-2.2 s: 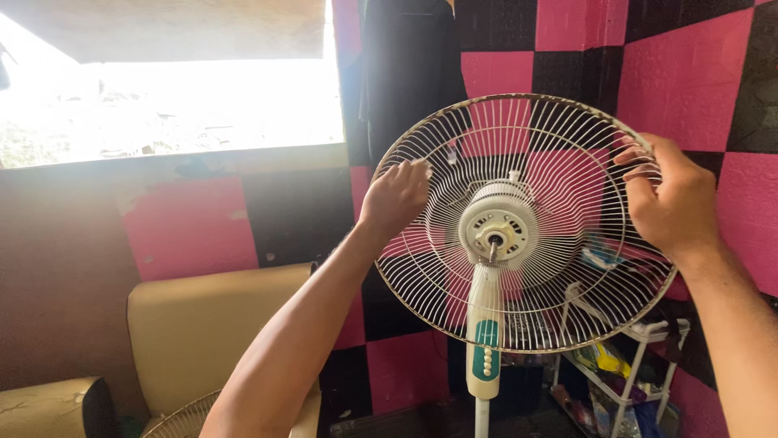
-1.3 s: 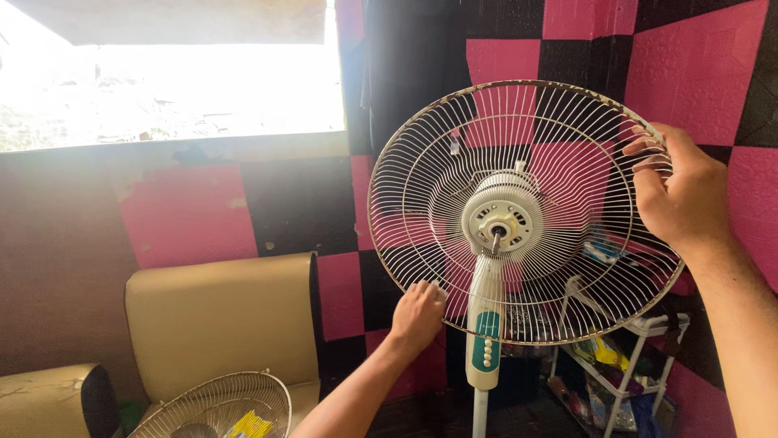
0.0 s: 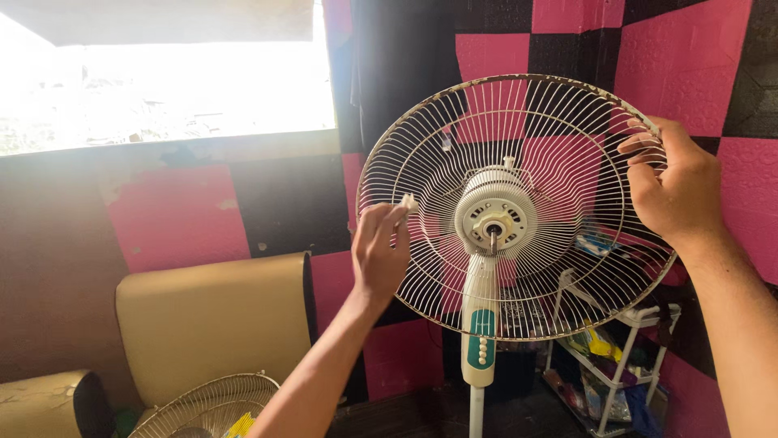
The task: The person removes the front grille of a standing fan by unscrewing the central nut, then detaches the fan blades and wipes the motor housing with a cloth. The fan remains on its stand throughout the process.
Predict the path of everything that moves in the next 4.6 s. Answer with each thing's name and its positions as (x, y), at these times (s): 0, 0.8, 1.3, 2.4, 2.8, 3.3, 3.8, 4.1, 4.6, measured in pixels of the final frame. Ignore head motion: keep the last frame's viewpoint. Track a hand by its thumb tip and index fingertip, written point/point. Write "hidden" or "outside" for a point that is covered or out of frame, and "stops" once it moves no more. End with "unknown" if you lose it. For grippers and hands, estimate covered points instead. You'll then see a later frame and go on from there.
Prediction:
small dirty white cloth: (408, 203) (395, 243) (452, 304) (482, 319) (494, 331) (493, 219) (494, 228) (491, 237) (482, 249)
left hand: (406, 212)/(406, 204) (393, 261)/(393, 243) (445, 317)/(455, 305) (488, 341)/(490, 323) (484, 335)/(491, 330) (492, 232)/(491, 216) (492, 242)/(492, 227) (489, 240)/(486, 236) (486, 249)/(485, 247)
right hand: (640, 156)/(638, 131) (634, 158)/(630, 128) (643, 157)/(635, 130) (581, 157)/(630, 98) (599, 153)/(630, 103) (597, 157)/(625, 96) stops

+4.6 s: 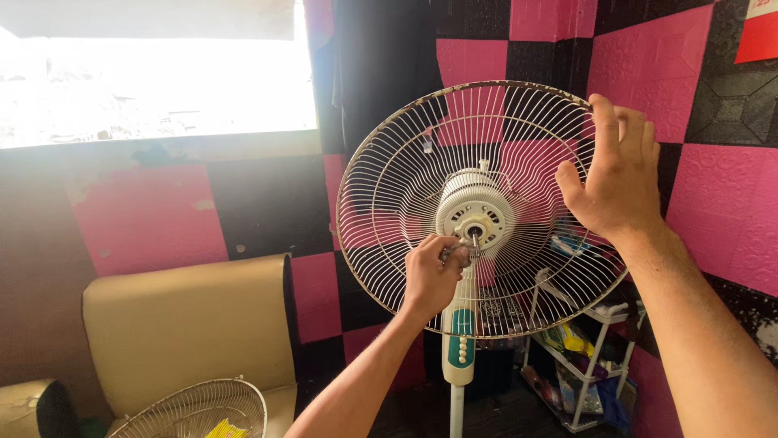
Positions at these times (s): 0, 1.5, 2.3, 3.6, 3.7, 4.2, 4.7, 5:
small dirty white cloth: (461, 249) (468, 246) (469, 248) (471, 247) (472, 248) (476, 248) (491, 261) (488, 260)
left hand: (464, 249)/(464, 247) (453, 239)/(464, 241) (464, 235)/(463, 242) (460, 236)/(466, 241) (461, 236)/(467, 242) (464, 238)/(466, 244) (471, 249)/(478, 249) (471, 258)/(477, 256)

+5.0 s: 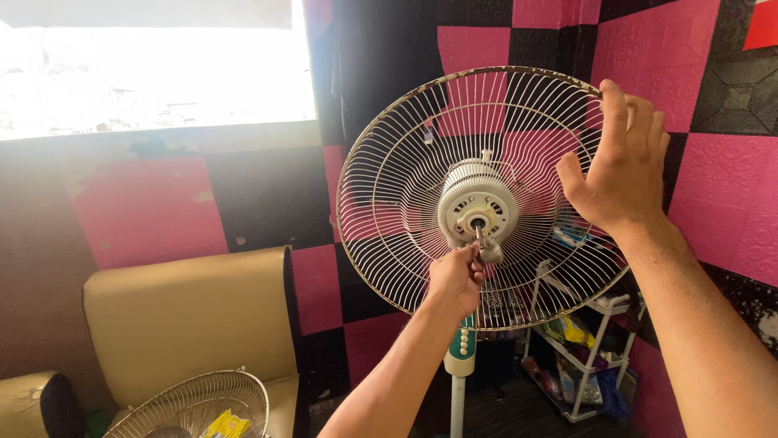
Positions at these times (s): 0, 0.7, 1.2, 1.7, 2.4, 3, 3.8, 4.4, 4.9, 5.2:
small dirty white cloth: (489, 251) (473, 238) (477, 238) (506, 252) (476, 279) (491, 308) stops
left hand: (471, 248)/(477, 247) (465, 225)/(470, 232) (467, 227)/(465, 227) (490, 246)/(493, 246) (474, 282)/(465, 277) (482, 318)/(482, 312) stops
right hand: (571, 154)/(608, 92) (572, 153)/(610, 90) (571, 152)/(609, 89) (576, 153)/(610, 89) (526, 205)/(531, 205) (479, 238)/(493, 226) (488, 226)/(495, 229) (485, 213)/(486, 216) (492, 220)/(486, 215) (484, 243)/(495, 227)

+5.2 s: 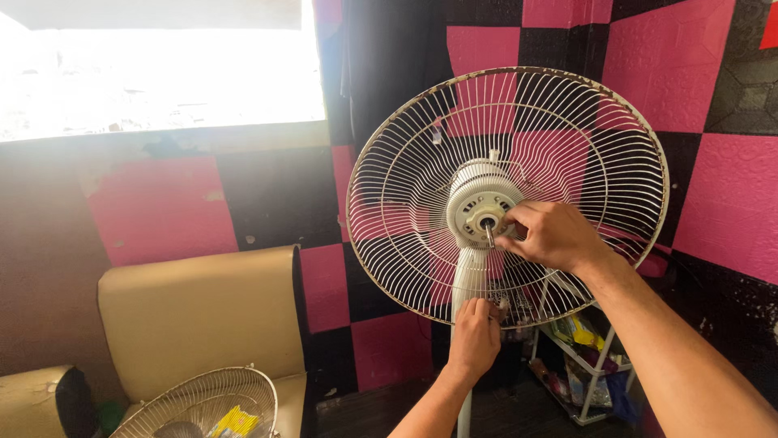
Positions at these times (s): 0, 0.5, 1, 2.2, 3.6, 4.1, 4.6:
right hand: (495, 244)/(506, 228) (495, 233)/(504, 237) (502, 216)/(504, 212) (497, 226)/(499, 224) (496, 243)/(507, 239) (497, 217)/(496, 218) (506, 225)/(490, 208)

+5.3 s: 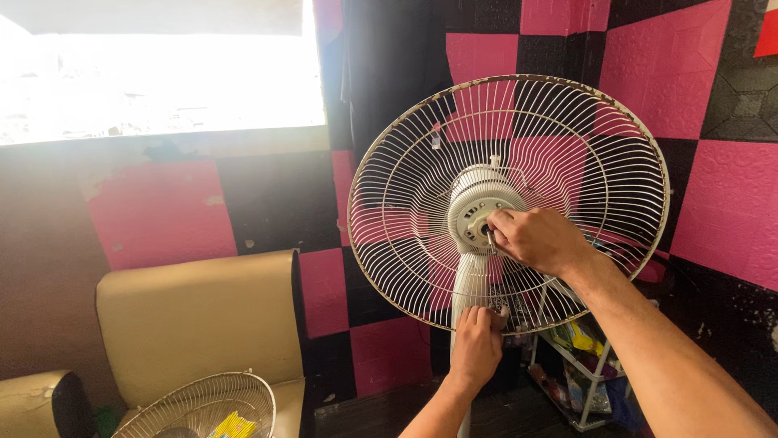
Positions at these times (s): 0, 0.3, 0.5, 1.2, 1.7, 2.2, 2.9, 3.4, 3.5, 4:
small dirty white cloth: (502, 316) (502, 317) (503, 316) (502, 319) (499, 321) (440, 256) (464, 173) (445, 254) (427, 270) (434, 292)
left hand: (492, 329)/(492, 323) (492, 329)/(493, 322) (492, 330)/(492, 323) (493, 331)/(492, 324) (489, 329)/(490, 327) (432, 258)/(426, 257) (459, 178)/(465, 170) (435, 262)/(446, 251) (419, 271)/(432, 267) (429, 301)/(437, 297)
right hand: (494, 233)/(498, 225) (493, 238)/(500, 227) (492, 237)/(498, 223) (495, 235)/(495, 240) (584, 125)/(599, 112) (592, 149)/(619, 116) (595, 152)/(618, 120) (599, 151)/(612, 121) (601, 151)/(612, 123) (605, 149)/(619, 118)

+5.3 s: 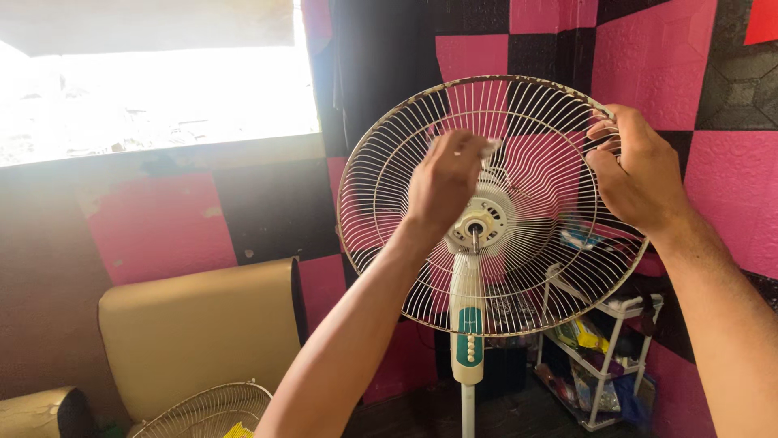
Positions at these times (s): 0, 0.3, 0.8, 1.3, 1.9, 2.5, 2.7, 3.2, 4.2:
small dirty white cloth: (489, 148) (488, 150) (488, 153) (522, 132) (546, 82) (493, 79) (517, 74) (557, 81) (673, 94)
left hand: (481, 154)/(483, 147) (512, 175)/(518, 160) (485, 163)/(491, 153) (516, 124)/(515, 107) (474, 115)/(468, 80) (471, 101)/(479, 83) (472, 94)/(482, 83) (476, 93)/(487, 85) (463, 96)/(472, 87)
right hand: (600, 151)/(605, 111) (598, 151)/(605, 110) (601, 150)/(603, 106) (507, 155)/(517, 110) (535, 77)/(550, 68) (491, 83)/(496, 75) (512, 73)/(522, 69) (559, 84)/(565, 74) (672, 97)/(658, 88)

